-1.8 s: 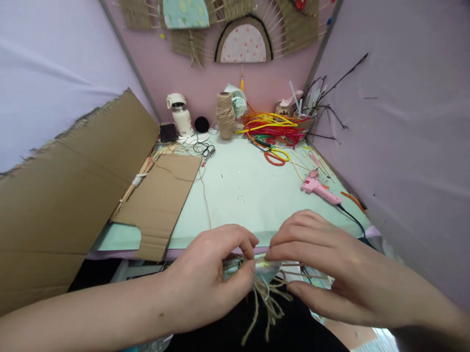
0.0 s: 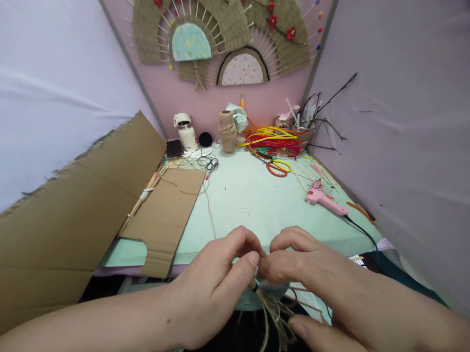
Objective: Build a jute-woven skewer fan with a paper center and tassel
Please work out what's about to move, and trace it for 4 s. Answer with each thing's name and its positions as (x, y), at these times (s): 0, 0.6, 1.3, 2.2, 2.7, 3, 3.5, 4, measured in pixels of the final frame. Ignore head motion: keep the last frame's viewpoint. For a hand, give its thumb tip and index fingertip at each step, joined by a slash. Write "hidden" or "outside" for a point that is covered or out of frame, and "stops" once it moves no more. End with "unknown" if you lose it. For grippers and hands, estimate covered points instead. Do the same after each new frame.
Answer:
skewer fan with paper center and jute tassel: (266, 287) (272, 280) (274, 278) (270, 280) (238, 217) (236, 200) (239, 199) (243, 201)
left hand: (257, 251)/(264, 264) (262, 254)/(269, 277) (264, 259)/(270, 278) (261, 259)/(265, 260) (223, 244)/(233, 200) (224, 205)/(224, 201) (225, 204)/(222, 206) (228, 206)/(226, 208)
right hand: (298, 313)/(271, 302) (327, 281)/(292, 279) (312, 287)/(287, 284) (284, 282)/(270, 272) (269, 221)/(264, 218) (258, 195)/(254, 196) (259, 200)/(252, 192) (266, 203)/(255, 192)

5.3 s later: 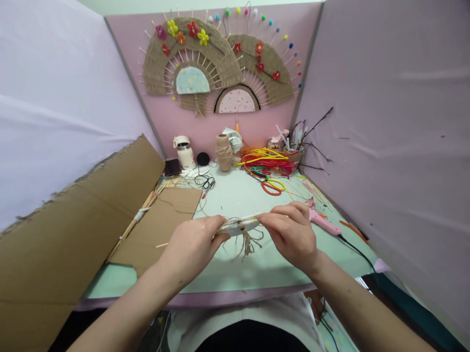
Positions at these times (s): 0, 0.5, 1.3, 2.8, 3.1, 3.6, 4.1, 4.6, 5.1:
skewer fan with paper center and jute tassel: (239, 226) (238, 227) (241, 229) (226, 211) (230, 219) (232, 225) (234, 226) stops
left hand: (225, 231)/(223, 230) (224, 234)/(223, 232) (225, 237)/(225, 232) (216, 219)/(206, 209) (209, 223)/(209, 215) (221, 225)/(222, 223) (219, 227)/(219, 227) (219, 229)/(224, 226) (219, 229)/(224, 229)
right hand: (268, 218)/(258, 221) (263, 226)/(254, 225) (267, 236)/(260, 229) (246, 211)/(242, 207) (250, 220)/(246, 216) (250, 225)/(245, 222) (251, 226)/(247, 223) stops

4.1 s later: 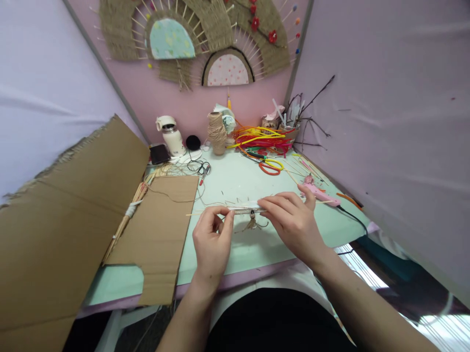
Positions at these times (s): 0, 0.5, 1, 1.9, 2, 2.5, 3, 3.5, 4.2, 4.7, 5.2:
left hand: (231, 212)/(229, 212) (231, 214)/(236, 210) (231, 214)/(237, 213) (231, 216)/(240, 209) (228, 215)/(238, 209) (222, 213)/(234, 210) (220, 210)/(232, 208) (225, 215)/(231, 214) (227, 207)/(232, 206) (225, 204)/(231, 205) (226, 200)/(232, 202)
right hand: (263, 207)/(259, 204) (265, 208)/(261, 204) (266, 208)/(263, 203) (269, 207)/(263, 204) (269, 206)/(263, 203) (272, 204)/(266, 199) (271, 201)/(263, 198) (270, 206)/(262, 202) (264, 201)/(258, 204) (265, 205)/(250, 198) (256, 194)/(253, 196)

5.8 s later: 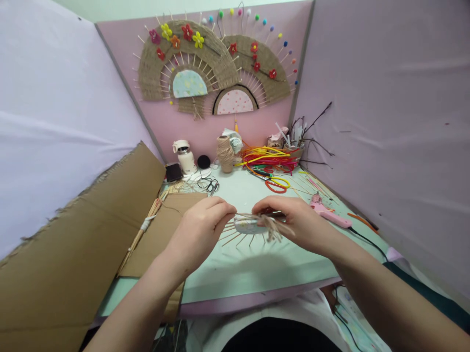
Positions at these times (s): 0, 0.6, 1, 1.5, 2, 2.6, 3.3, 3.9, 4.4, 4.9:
skewer fan with paper center and jute tassel: (249, 224) (248, 214) (248, 215) (233, 205) (229, 204) (232, 208) (230, 207) (230, 208) (222, 204) (216, 201)
pink hot glue gun: (328, 214) (328, 214) (328, 214) (328, 214) (328, 214) (328, 214) (328, 214) (325, 211) (320, 215) (301, 225)
left hand: (231, 213)/(235, 216) (251, 252)/(259, 238) (230, 225)/(222, 215) (229, 198)/(225, 187) (227, 203)/(216, 183) (229, 208)/(220, 186) (229, 207)/(218, 186) (231, 208)/(218, 187) (222, 204)/(212, 189) (219, 201)/(212, 197)
right hand: (263, 218)/(255, 219) (267, 223)/(256, 214) (265, 222)/(259, 217) (252, 215)/(245, 204) (252, 221)/(239, 211) (258, 219)/(259, 220) (273, 235)/(272, 218) (317, 214)/(323, 207) (321, 216)/(321, 213) unknown

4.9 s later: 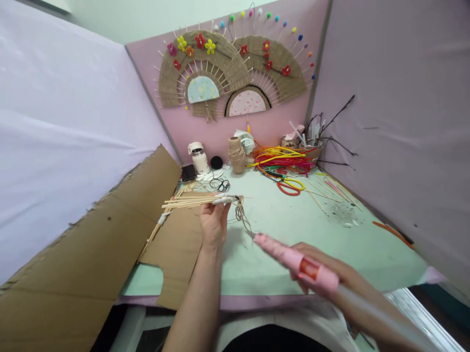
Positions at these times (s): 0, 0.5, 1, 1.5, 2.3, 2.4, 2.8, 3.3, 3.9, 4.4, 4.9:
skewer fan with paper center and jute tassel: (222, 200) (225, 204) (228, 208) (227, 213) (234, 222) (233, 222) (233, 219) stops
pink hot glue gun: (313, 229) (262, 248) (273, 243) (332, 284) (308, 249) (307, 249) (301, 251) (295, 256) stops
left hand: (224, 200)/(218, 197) (227, 206)/(222, 201) (231, 210)/(223, 204) (227, 216)/(220, 208) (231, 222)/(227, 215) (230, 221)/(226, 214) (229, 212)/(225, 212) stops

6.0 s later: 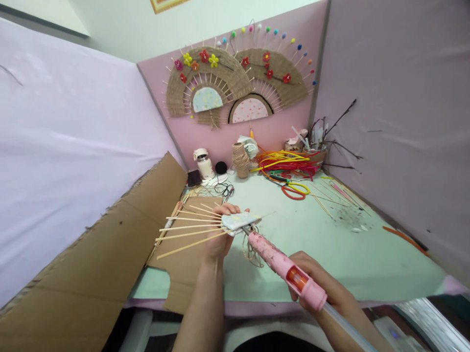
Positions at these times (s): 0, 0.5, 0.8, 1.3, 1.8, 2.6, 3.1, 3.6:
pink hot glue gun: (289, 271) (291, 277) (292, 280) (296, 285) (293, 283) (297, 276) (297, 274) (297, 271)
right hand: (299, 288)/(279, 270) (300, 298)/(281, 286) (292, 308)/(281, 292) (303, 317)/(291, 306) (298, 307)/(288, 302) (298, 292)/(282, 289) (297, 292)/(287, 290) (303, 283)/(282, 273)

